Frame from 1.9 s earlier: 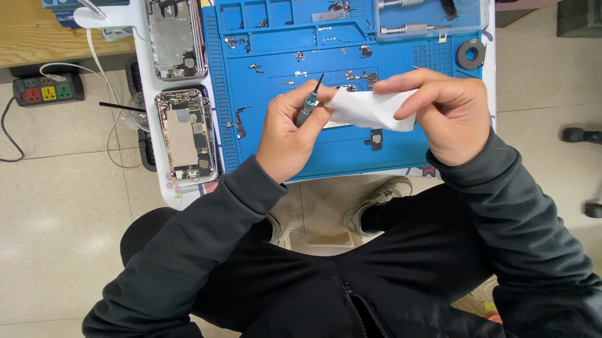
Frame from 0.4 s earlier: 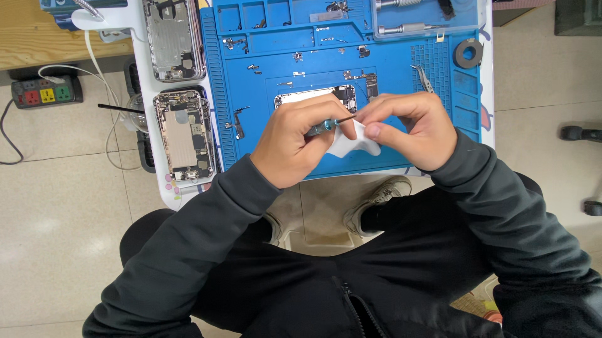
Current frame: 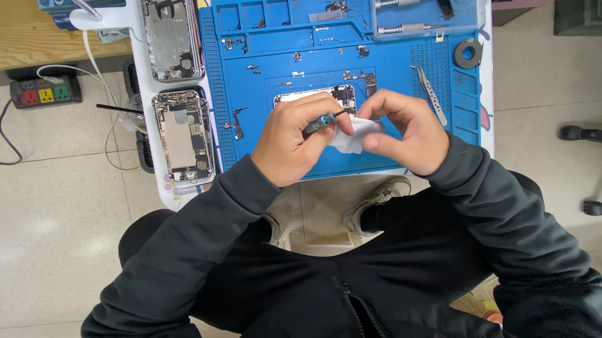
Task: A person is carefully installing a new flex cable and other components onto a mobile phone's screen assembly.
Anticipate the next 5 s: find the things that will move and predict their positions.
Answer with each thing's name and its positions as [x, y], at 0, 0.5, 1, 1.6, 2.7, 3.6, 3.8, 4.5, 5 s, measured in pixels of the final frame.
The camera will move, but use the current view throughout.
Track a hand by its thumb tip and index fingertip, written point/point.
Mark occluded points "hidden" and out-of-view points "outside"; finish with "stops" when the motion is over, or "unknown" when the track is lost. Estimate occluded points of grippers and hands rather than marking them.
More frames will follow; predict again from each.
white cleaning cloth: [356, 136] [362, 123] [376, 89] [359, 116] [374, 139] [368, 113] [366, 117] [363, 107] [363, 105]
blue precision screwdriver: [318, 124] [306, 110] hidden hidden hidden [319, 125] [317, 121] [311, 116] [325, 128]
left hand: [326, 121]/[351, 133] [315, 108]/[342, 115] [334, 112]/[351, 128] [340, 111]/[350, 130] [350, 130]/[357, 157] [358, 128]/[351, 117] [351, 117]/[349, 124] [339, 104]/[340, 111] [342, 118]/[345, 118]
right hand: [363, 138]/[363, 129] [364, 130]/[370, 133] [376, 92]/[376, 87] [363, 113]/[357, 107] [365, 115]/[377, 139] [391, 94]/[380, 122] [390, 94]/[374, 116] [374, 98]/[370, 97] [375, 109]/[366, 106]

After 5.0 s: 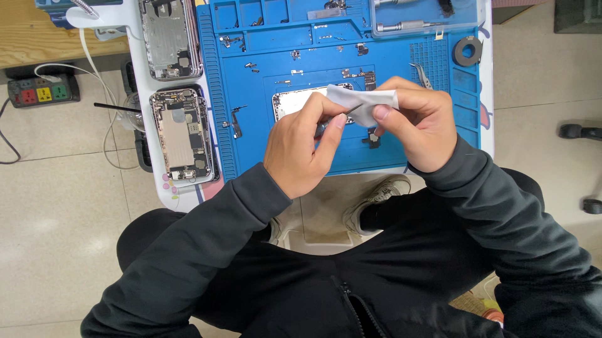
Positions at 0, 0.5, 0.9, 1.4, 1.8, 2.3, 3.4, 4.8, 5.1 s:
white cleaning cloth: [362, 103] [361, 121] [367, 135] [373, 138] [372, 139] [371, 140] [395, 116] [361, 123] [453, 18]
blue precision screwdriver: [324, 126] [328, 125] [337, 127] [344, 126] [334, 127] [324, 127] [313, 116] [313, 119] [311, 110]
left hand: [341, 116]/[344, 116] [345, 123]/[343, 118] [349, 125]/[350, 120] [354, 128]/[348, 122] [351, 128]/[348, 123] [348, 127]/[345, 121] [342, 110]/[344, 105] [345, 120]/[347, 125] [332, 104]/[339, 100]
right hand: [374, 107]/[365, 104] [369, 113]/[362, 109] [370, 117]/[369, 121] [377, 118]/[373, 131] [374, 116]/[374, 133] [373, 116]/[374, 133] [402, 90]/[394, 108] [371, 114]/[359, 114] [473, 5]/[467, 11]

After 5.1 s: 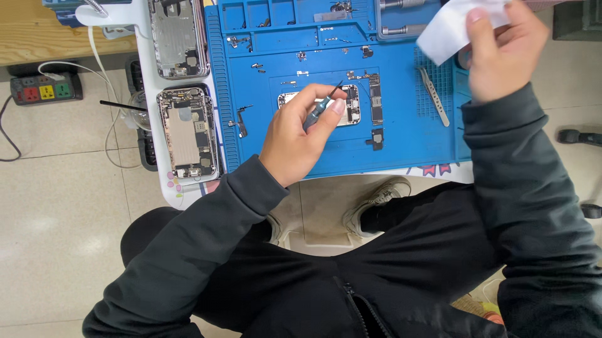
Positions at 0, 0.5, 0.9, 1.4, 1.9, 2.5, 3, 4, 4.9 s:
white cleaning cloth: [456, 23] [460, 13] [454, 5] [463, 16] stops
blue precision screwdriver: [317, 111] [322, 112] [328, 112] [352, 121] [436, 84] [483, 35] [460, 43] [427, 95] [418, 102]
left hand: [338, 104]/[345, 101] [338, 105]/[353, 102] [344, 110]/[347, 104] [341, 101]/[346, 97] [338, 103]/[356, 118] [338, 138]/[324, 147] [325, 133]/[322, 149] [346, 111]/[356, 109] [347, 112]/[357, 110]
right hand: [476, 11]/[469, 17] outside/[501, 12] [466, 3]/[455, 9] [367, 99]/[372, 85] [435, 92]/[429, 73] [501, 28]/[477, 27] [474, 36]/[455, 35] [401, 96]/[398, 89] [391, 102]/[394, 100]

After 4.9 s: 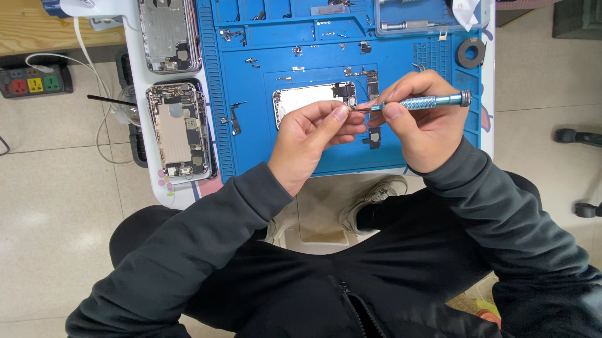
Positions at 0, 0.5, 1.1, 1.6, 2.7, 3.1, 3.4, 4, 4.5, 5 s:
blue precision screwdriver: [417, 102] [416, 102] [417, 100] [415, 99] [383, 94] [382, 93] [382, 95] [380, 96] [379, 96] [370, 97]
left hand: [344, 112]/[354, 109] [338, 104]/[356, 106] [339, 109]/[353, 110] [337, 107]/[352, 109] [336, 122]/[343, 104] [336, 122]/[344, 102] [337, 121]/[345, 101] [337, 124]/[342, 105] stops
right hand: [389, 101]/[393, 99] [389, 103]/[393, 97] [389, 102]/[394, 96] [388, 101]/[392, 93] [361, 95]/[367, 97] [360, 96]/[365, 97] [360, 97]/[364, 98] [358, 98]/[362, 99] [356, 100]/[363, 97] [350, 103]/[364, 85]

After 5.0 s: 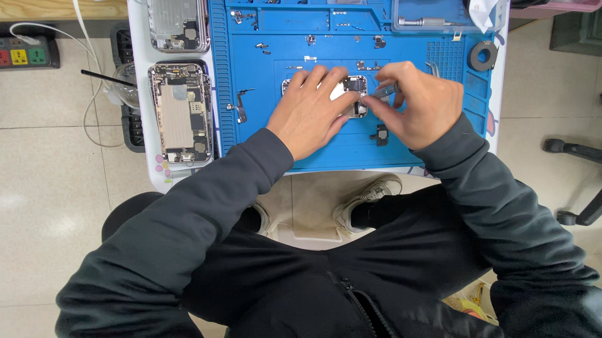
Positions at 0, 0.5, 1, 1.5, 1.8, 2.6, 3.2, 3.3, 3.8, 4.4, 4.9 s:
blue precision screwdriver: [385, 91] [375, 82] [364, 77] [360, 78] [362, 82] [363, 82] [359, 84] [359, 84] [364, 83] [363, 83] [359, 84]
right hand: [363, 96]/[379, 78] [368, 79]/[376, 79] [365, 79]/[367, 67] [377, 83]/[369, 75] [379, 82]/[371, 74] [373, 82]/[366, 72] [361, 84]/[370, 82] [360, 86]/[370, 80] [376, 83]/[368, 71] [366, 82]/[363, 66] [364, 84]/[375, 86]

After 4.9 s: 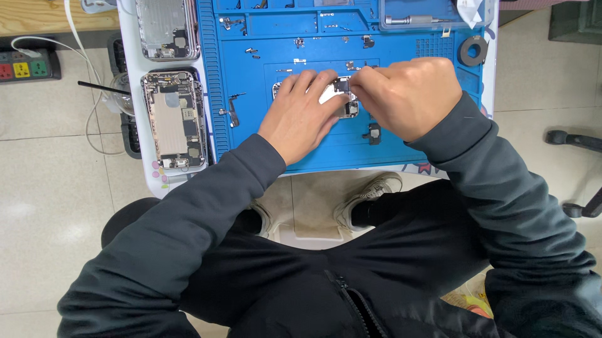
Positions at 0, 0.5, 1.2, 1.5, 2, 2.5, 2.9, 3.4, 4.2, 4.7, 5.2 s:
right hand: [353, 86]/[364, 87] [356, 83]/[354, 71] [355, 87]/[359, 77] [362, 87]/[356, 78] [357, 84]/[358, 75] [354, 84]/[365, 86] [369, 81]/[377, 103] [357, 93]/[386, 96] [355, 84]/[371, 93] [353, 84]/[367, 90] [359, 83]/[357, 76]

